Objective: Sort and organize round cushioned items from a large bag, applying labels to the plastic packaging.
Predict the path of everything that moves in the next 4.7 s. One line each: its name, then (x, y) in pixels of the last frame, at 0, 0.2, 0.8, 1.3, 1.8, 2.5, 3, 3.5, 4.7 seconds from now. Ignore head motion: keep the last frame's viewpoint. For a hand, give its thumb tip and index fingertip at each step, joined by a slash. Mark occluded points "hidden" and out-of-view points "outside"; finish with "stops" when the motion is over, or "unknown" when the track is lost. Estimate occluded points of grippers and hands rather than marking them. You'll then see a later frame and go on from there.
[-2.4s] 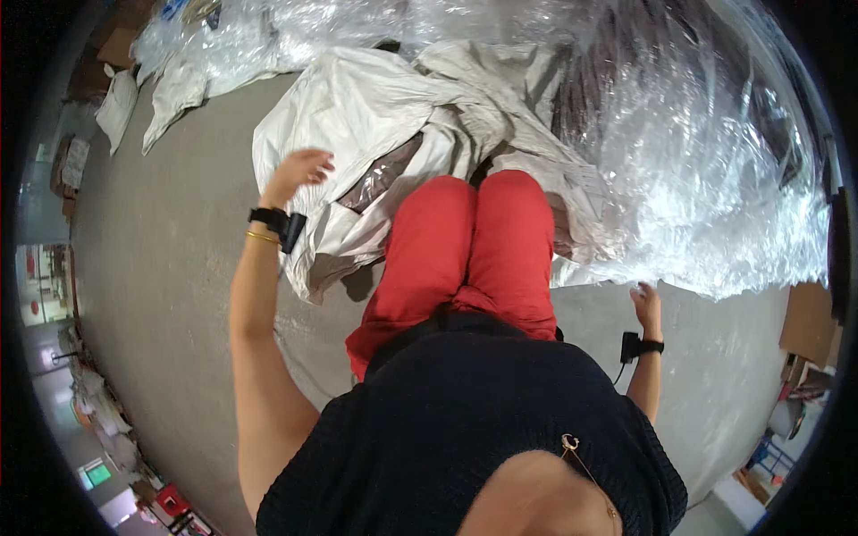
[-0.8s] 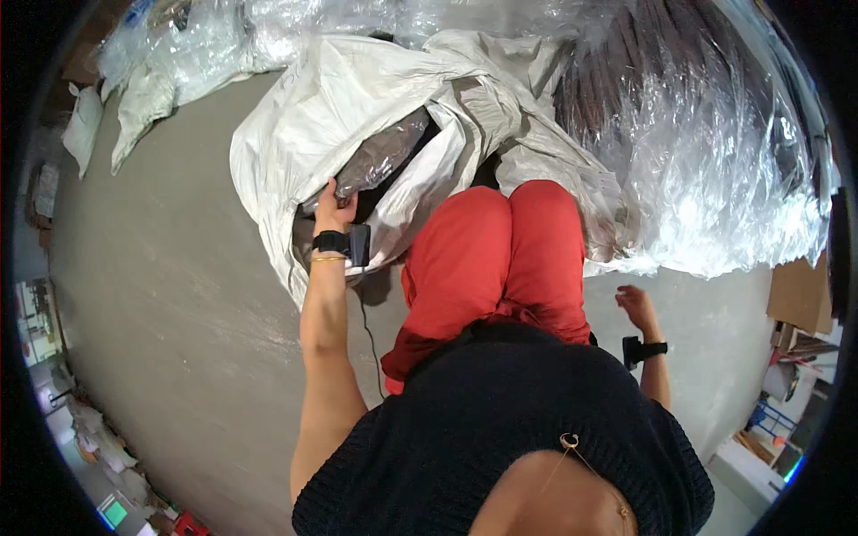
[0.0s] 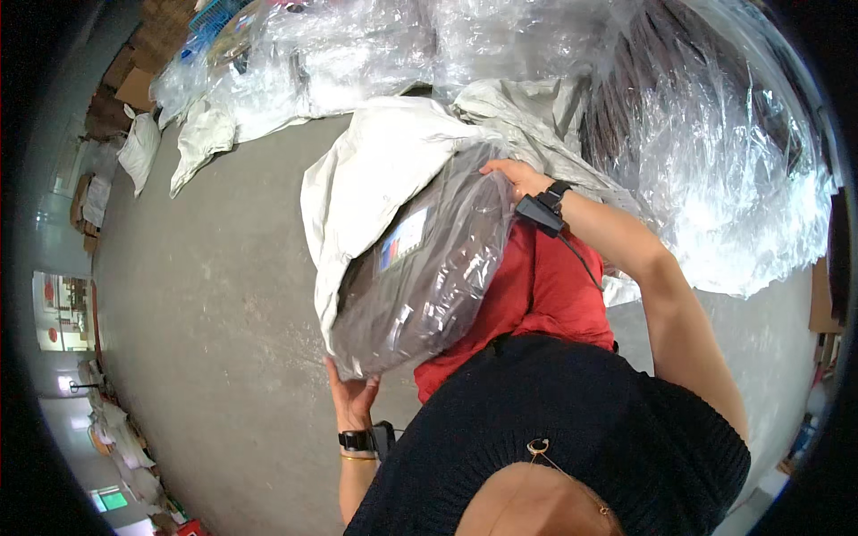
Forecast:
round brown item in clear plastic bag: (422, 265) (436, 249) (419, 47) (413, 80) (499, 110) (473, 80) (466, 230) (409, 187) (467, 203)
left hand: (330, 355)/(369, 346) (379, 348)/(395, 339) (267, 234)/(283, 207) (230, 273)/(232, 246) (242, 248)/(219, 228) (366, 247)/(335, 218) (314, 272)/(333, 254) (280, 304)/(292, 279) (371, 279)/(380, 280)
right hand: (481, 171)/(478, 177) (460, 186)/(463, 186) (731, 181)/(706, 124) (655, 177)/(641, 170) (718, 209)/(724, 179) (637, 188)/(640, 170) (575, 126)/(558, 127) (595, 100)/(580, 68) (569, 129)/(566, 122)

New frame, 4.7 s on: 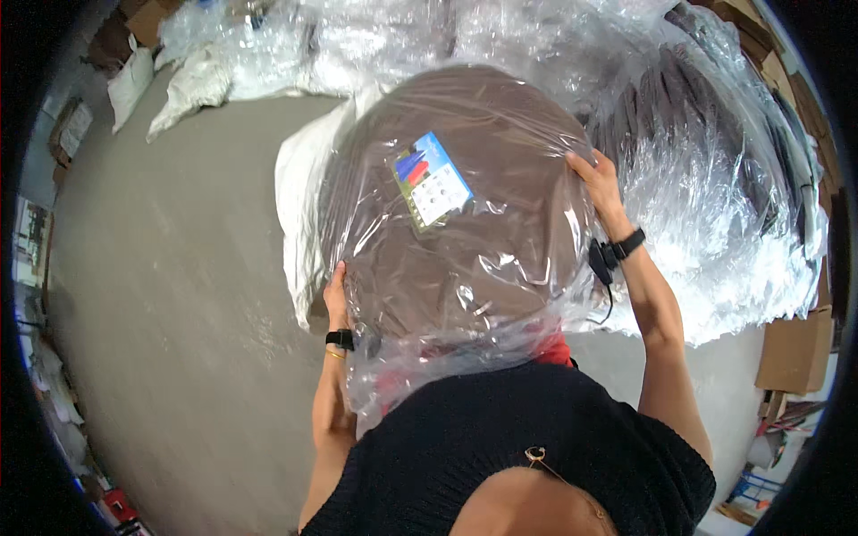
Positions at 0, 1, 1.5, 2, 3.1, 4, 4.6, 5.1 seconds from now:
round brown item in clear plastic bag: (459, 208) (449, 181) (416, 249) (425, 252) (463, 230) stops
white sheet of warning labels: hidden hidden hidden (613, 244) (442, 109) (398, 181) (314, 128) (471, 138)
small white warning sticker: hidden hidden hidden hidden (455, 60) (504, 116) (433, 166) (421, 162)
left hand: (343, 265)/(350, 269) (327, 278)/(323, 266) (313, 319)/(299, 305) (282, 256)/(269, 254) (443, 147)/(414, 95) (341, 232)/(323, 192) (250, 164)/(277, 142) (445, 206)/(421, 136)
right hand: (573, 159)/(570, 153) (616, 253)/(617, 245) (579, 270)/(579, 261) (608, 243)/(609, 220) (481, 136)/(474, 71) (519, 146)/(520, 139) (436, 164)/(455, 155) (511, 144)/(507, 133)

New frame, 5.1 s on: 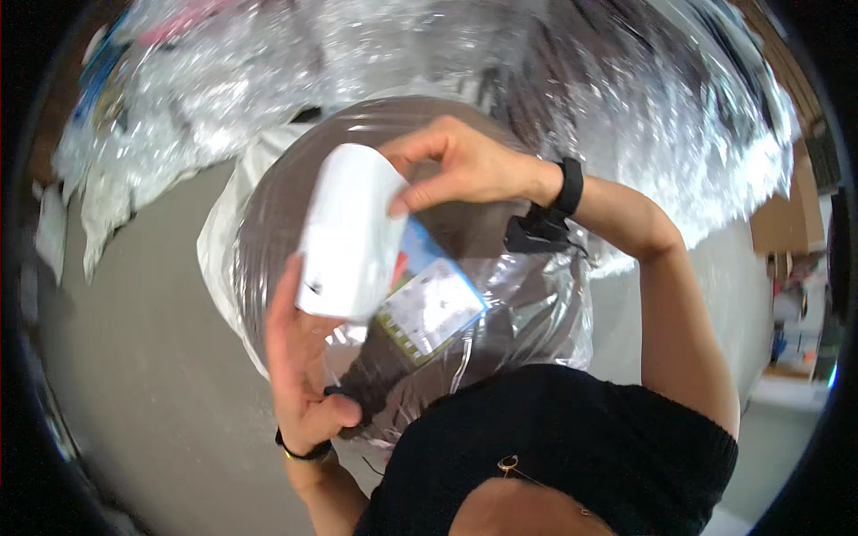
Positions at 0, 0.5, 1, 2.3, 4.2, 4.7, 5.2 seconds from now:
round brown item in clear plastic bag: (409, 261) (409, 261) (409, 261) (376, 229) (673, 65) (674, 108) hidden
white sheet of warning labels: (351, 232) (512, 170) (539, 222) hidden hidden hidden (546, 199)
small white warning sticker: (321, 236) (306, 238) (306, 238) (285, 237) hidden hidden hidden
left hand: (353, 413)/(290, 253) (255, 346)/(204, 320) (265, 338)/(216, 310) (223, 317)/(229, 313) (676, 155)/(661, 104) (500, 117)/(492, 98) (317, 290)/(313, 285)
right hand: (412, 197)/(403, 176) (561, 192)/(555, 177) (565, 235)/(562, 232) (575, 252)/(565, 238) (740, 187)/(746, 190) (690, 161)/(712, 159) (650, 275)/(648, 275)

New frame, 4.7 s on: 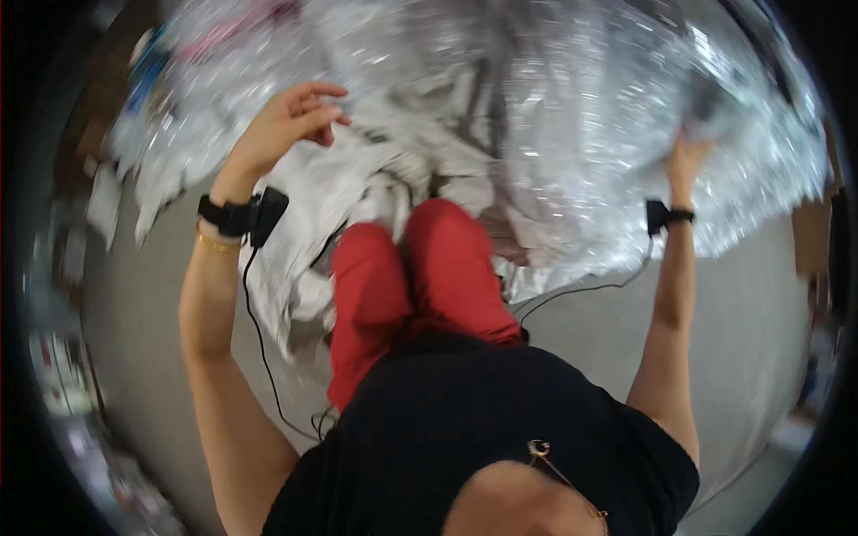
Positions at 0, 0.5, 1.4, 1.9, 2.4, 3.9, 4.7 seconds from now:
round brown item in clear plastic bag: hidden (326, 264) (338, 266) (306, 266) (239, 269) (276, 276) (230, 256)
left hand: (330, 121)/(342, 105) (304, 271)/(303, 268) (334, 285)/(343, 282) (295, 271)/(302, 270) (215, 266)/(221, 264) (231, 339)/(219, 332) (221, 313)/(196, 318)
right hand: (664, 131)/(695, 127) (635, 267)/(635, 267) (585, 296)/(589, 298) (586, 296)/(587, 298) (324, 280)/(296, 217) (346, 216)/(351, 211) (279, 201)/(267, 187)

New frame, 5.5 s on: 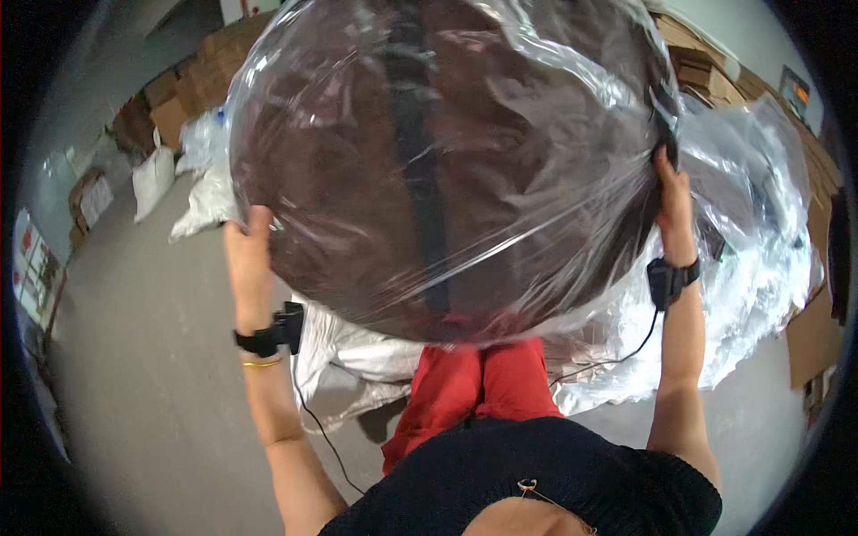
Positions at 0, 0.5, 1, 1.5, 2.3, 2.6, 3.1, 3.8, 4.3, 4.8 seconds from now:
round brown item in clear plastic bag: (453, 161) (485, 224) (474, 290) (425, 291) (397, 297) (373, 266) (445, 232) (465, 291) (486, 339) (495, 331)
left hand: (273, 204)/(268, 195) (297, 216)/(300, 191) (361, 297)/(363, 282) (297, 303)/(311, 297) (310, 335)/(332, 339) (361, 361)/(371, 366) (294, 319)/(318, 292) (320, 323)/(304, 306) (461, 365)/(452, 339) (386, 276)/(392, 265)
right hand: (662, 152)/(648, 152) (641, 257)/(622, 251) (611, 269)/(593, 278) (536, 260)/(523, 264) (394, 262)/(400, 237) (384, 218)/(387, 194) (647, 209)/(635, 212) (574, 300)/(569, 307) (526, 284)/(522, 299) (584, 285)/(582, 274)

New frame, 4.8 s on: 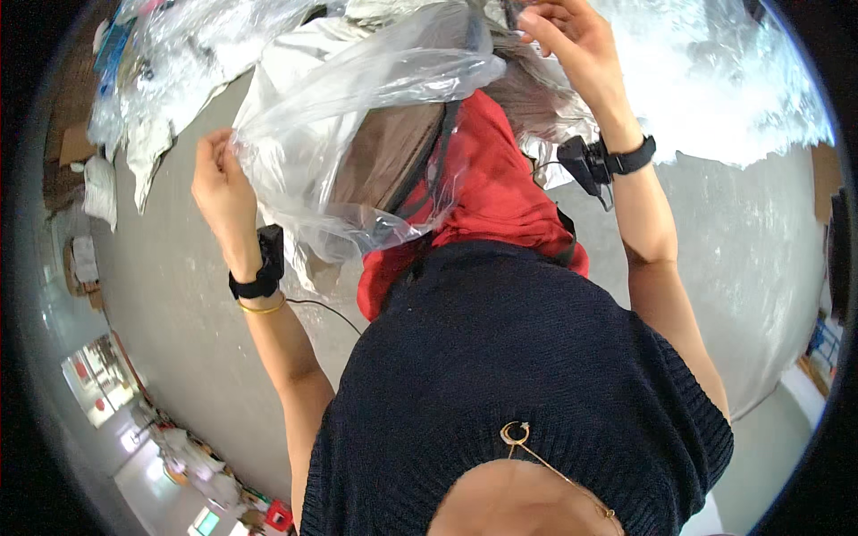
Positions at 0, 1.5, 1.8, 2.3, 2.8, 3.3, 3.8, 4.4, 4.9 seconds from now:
round brown item in clear plastic bag: (389, 141) (340, 158) (331, 154) (330, 168) (293, 161) (336, 127) (330, 153) (333, 138) (325, 162)
left hand: (230, 150)/(230, 133) (313, 225)/(284, 208) (314, 217)/(280, 198) (280, 265)/(255, 246) (246, 262)/(226, 255) (304, 233)/(263, 204) (277, 242)/(253, 229) (274, 240)/(258, 229) (277, 249)/(261, 239)
right hand: (523, 24)/(515, 7) (406, 73)/(371, 57) (398, 71)/(361, 59) (416, 74)/(387, 56) (375, 49)/(352, 42) (294, 194)/(294, 188) (365, 62)/(364, 49) (396, 57)/(405, 59) (364, 68)/(364, 63)

